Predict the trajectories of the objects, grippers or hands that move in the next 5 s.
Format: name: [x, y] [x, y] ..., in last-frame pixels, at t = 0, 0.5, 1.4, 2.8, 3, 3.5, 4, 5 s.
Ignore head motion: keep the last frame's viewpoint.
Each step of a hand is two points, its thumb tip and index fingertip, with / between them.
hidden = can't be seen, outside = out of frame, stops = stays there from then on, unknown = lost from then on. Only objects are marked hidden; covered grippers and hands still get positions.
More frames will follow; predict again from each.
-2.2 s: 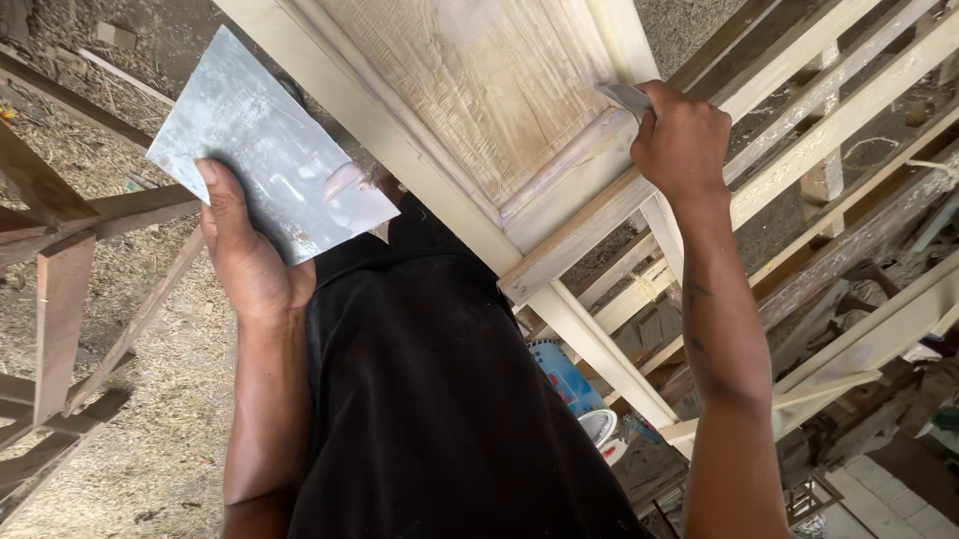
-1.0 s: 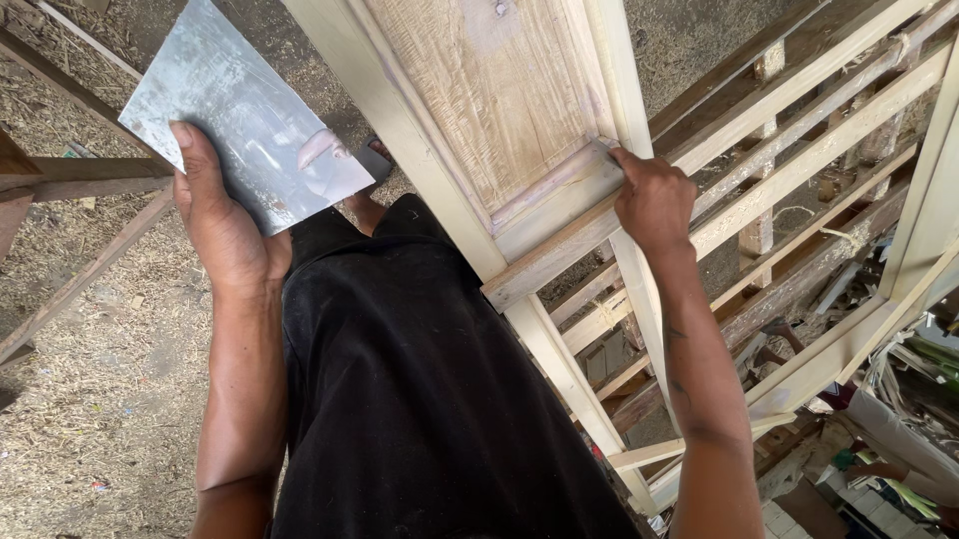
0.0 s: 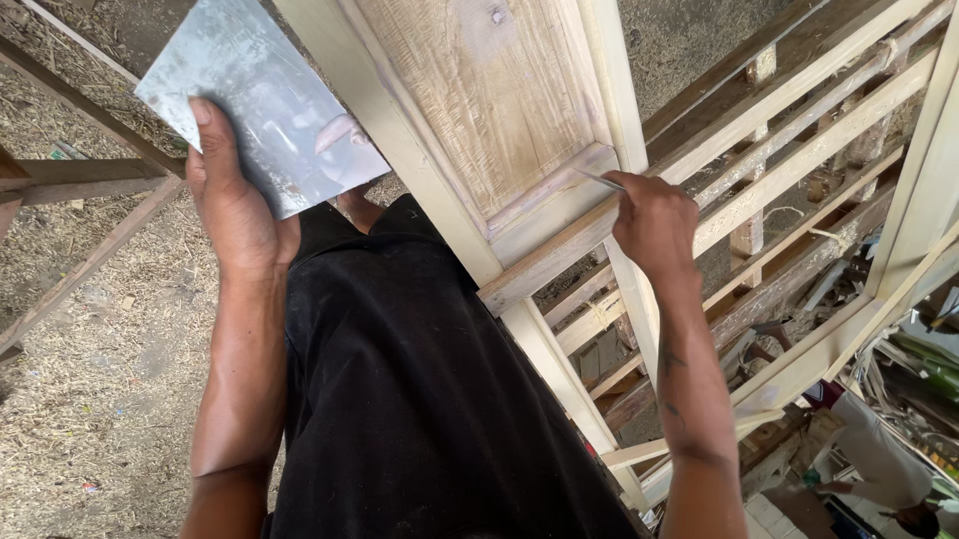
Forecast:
large metal putty plate: [259, 108] [370, 153] [360, 195] [219, 222] [237, 213] [331, 168] [350, 169] [197, 181]
small metal scraper blade: [602, 180] [580, 166] [512, 204] [530, 143] [525, 163] [515, 201] [463, 220] [464, 193]
left hand: [199, 107]/[249, 84] [302, 152]/[344, 126] [284, 202]/[337, 159] [137, 248]/[186, 191] [165, 237]/[220, 188] [282, 175]/[321, 158] [319, 183]/[354, 181] [121, 189]/[172, 155]
right hand: [631, 196]/[612, 175] [600, 170]/[576, 159] [512, 218]/[499, 211] [548, 168]/[512, 152] [547, 163]/[513, 157] [540, 204]/[522, 197] [498, 236]/[448, 225] [484, 215]/[452, 210]

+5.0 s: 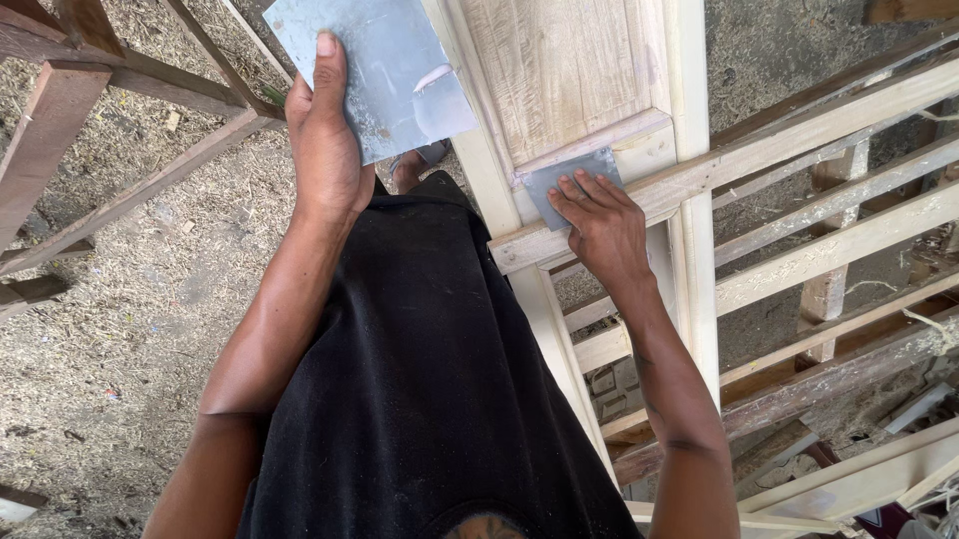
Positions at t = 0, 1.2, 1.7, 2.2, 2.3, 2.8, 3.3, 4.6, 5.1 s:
large metal putty plate: [378, 72] [377, 79] [375, 74] [392, 77] [391, 78] [383, 79] [407, 84] stops
small metal scraper blade: [572, 186] [574, 182] [611, 183] [577, 183] [577, 188] [601, 191] [580, 186] [646, 174] [637, 151]
left hand: [323, 51]/[364, 43] [326, 63]/[366, 61] [324, 57]/[355, 44] [345, 61]/[381, 57] [344, 62]/[380, 57] [335, 62]/[371, 51] [365, 71]/[394, 64] stops
right hand: [581, 213]/[555, 197] [581, 202]/[554, 190] [625, 197]/[596, 182] [581, 206]/[556, 195] [583, 212]/[556, 197] [612, 216]/[584, 196] [583, 212]/[561, 196] [657, 190]/[629, 183] [637, 171]/[613, 164]

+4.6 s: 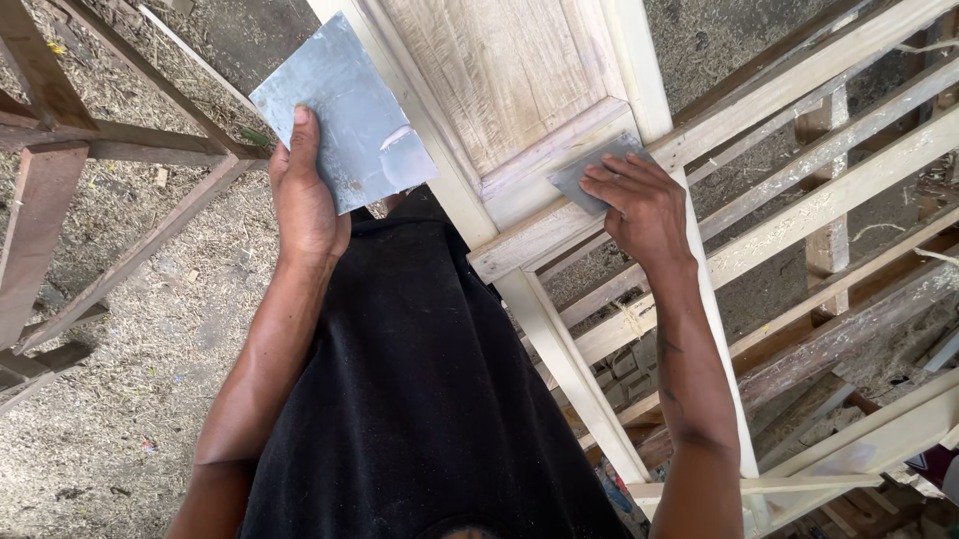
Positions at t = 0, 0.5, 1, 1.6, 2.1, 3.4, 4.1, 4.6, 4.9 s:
large metal putty plate: [345, 117] [351, 117] [347, 115] [339, 116] [355, 119] [341, 114] [372, 107] stops
small metal scraper blade: [598, 172] [586, 151] [617, 143] [604, 129] [539, 180] hidden [550, 163] [546, 167] [548, 178]
left hand: [300, 114]/[331, 102] [306, 110]/[336, 97] [298, 107]/[325, 96] [291, 105]/[318, 95] [310, 109]/[338, 100] [297, 108]/[323, 95] [329, 100]/[353, 87] [327, 101]/[356, 93] [323, 103]/[347, 90]
right hand: [611, 186]/[583, 183] [590, 170]/[565, 167] [630, 164]/[600, 160] [614, 159]/[586, 149] [578, 197]/[540, 184] [600, 145]/[579, 156] [552, 176]/[529, 176] [544, 175]/[521, 175] [546, 208]/[523, 188]

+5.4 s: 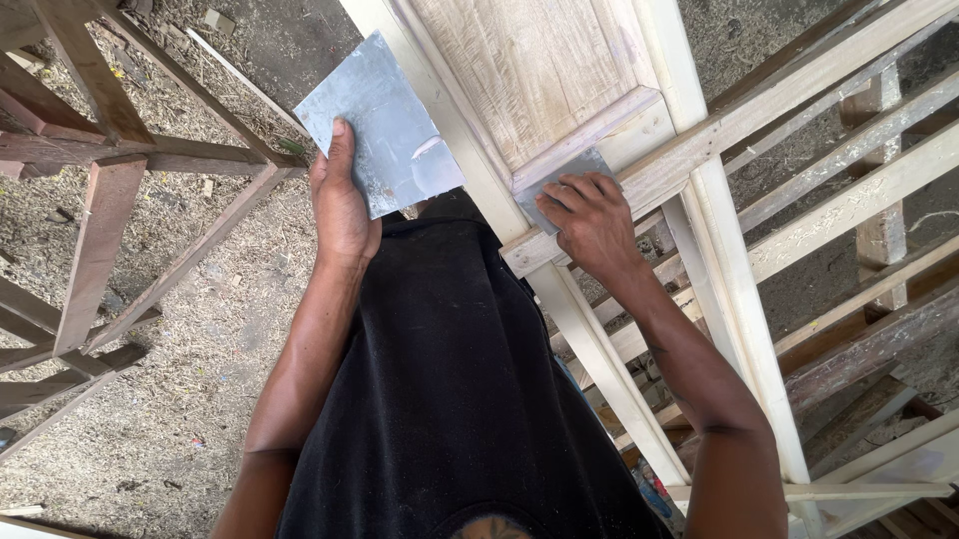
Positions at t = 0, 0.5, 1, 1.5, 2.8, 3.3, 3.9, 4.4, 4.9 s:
large metal putty plate: [379, 129] [401, 134] [421, 148] [342, 104] [289, 113] [333, 113] [339, 91] [261, 82] [272, 77]
small metal scraper blade: [563, 189] [581, 170] [527, 176] [481, 228] [552, 112] [507, 138] [517, 181] [552, 155] [556, 163]
left hand: [337, 126]/[361, 113] [360, 130]/[383, 109] [386, 145]/[422, 160] [294, 120]/[341, 120] [225, 120]/[290, 130] [284, 111]/[328, 149] [278, 69]/[320, 102] [190, 64]/[241, 49] [205, 61]/[256, 47]
right hand: [565, 214]/[541, 201] [589, 173]/[570, 169] [508, 188]/[498, 185] [487, 225]/[469, 231] [562, 117]/[557, 89] [522, 168]/[490, 162] [534, 183]/[503, 199] [566, 174]/[538, 176] [565, 189]/[533, 181]

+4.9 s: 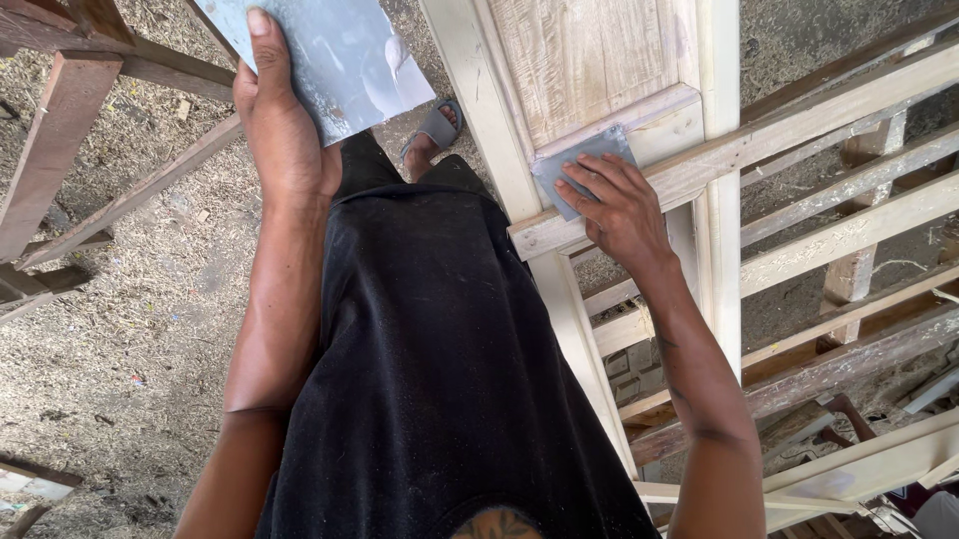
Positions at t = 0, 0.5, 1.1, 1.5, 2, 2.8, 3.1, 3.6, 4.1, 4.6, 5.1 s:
large metal putty plate: [318, 51] [317, 54] [319, 59] [321, 61] [354, 66] [441, 99] [460, 101] [344, 55] [339, 64] stops
small metal scraper blade: [584, 171] [586, 173] [587, 176] [588, 180] [626, 155] [587, 168] [563, 173] [564, 156] [550, 140] [567, 153] [570, 158]
left hand: [252, 27]/[303, 17] [260, 38]/[306, 23] [261, 44]/[299, 23] [262, 46]/[302, 28] [300, 52]/[344, 45] [405, 83]/[436, 97] [432, 90]/[452, 120] [288, 38]/[335, 56] stops
right hand: [589, 198]/[559, 186] [593, 210]/[556, 191] [599, 213]/[558, 196] [601, 211]/[563, 200] [654, 182]/[619, 155] [624, 188]/[585, 165] [595, 191]/[547, 173] [603, 162]/[569, 151] [592, 140]/[553, 133] [584, 175]/[550, 157] [580, 195]/[543, 168]

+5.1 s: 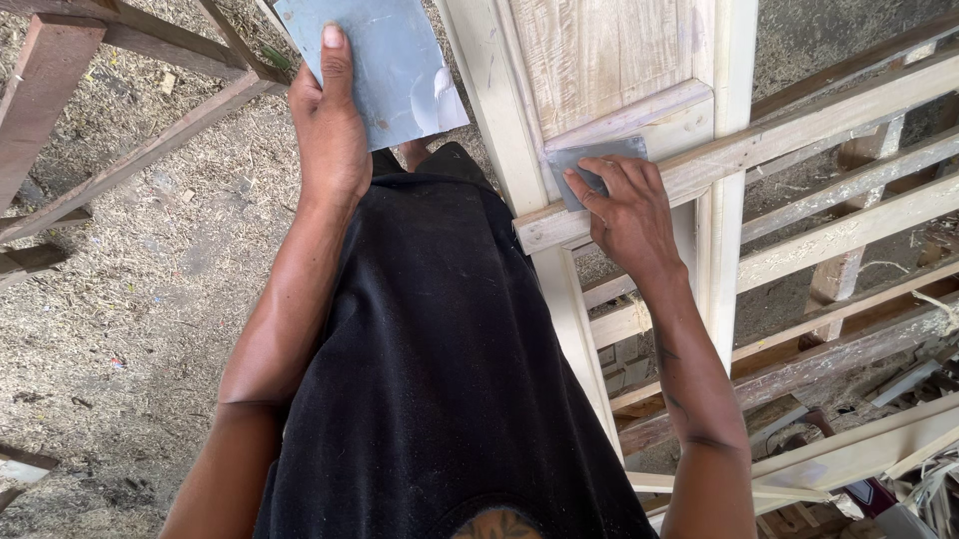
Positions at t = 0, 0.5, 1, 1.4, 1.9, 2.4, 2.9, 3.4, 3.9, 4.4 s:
large metal putty plate: [372, 57] [371, 59] [372, 55] [371, 56] [381, 66] [388, 83] [398, 87] [487, 16] outside outside
small metal scraper blade: [595, 169] [595, 171] [589, 165] [592, 167] [615, 173] [496, 199] [538, 152] [518, 200] [542, 207] [603, 204]
left hand: [329, 43]/[370, 55] [332, 44]/[370, 62] [331, 42]/[371, 54] [333, 39]/[373, 60] [339, 42]/[383, 58] [333, 87]/[368, 59] [341, 74]/[368, 40] outside/[455, 33] outside outside
right hand: [601, 206]/[567, 178] [604, 201]/[568, 180] [595, 189]/[559, 170] [601, 198]/[566, 178] [644, 192]/[605, 172] [510, 289]/[481, 241] [542, 177]/[513, 173] [489, 229]/[484, 213] [511, 231]/[527, 207] [573, 211]/[593, 193]

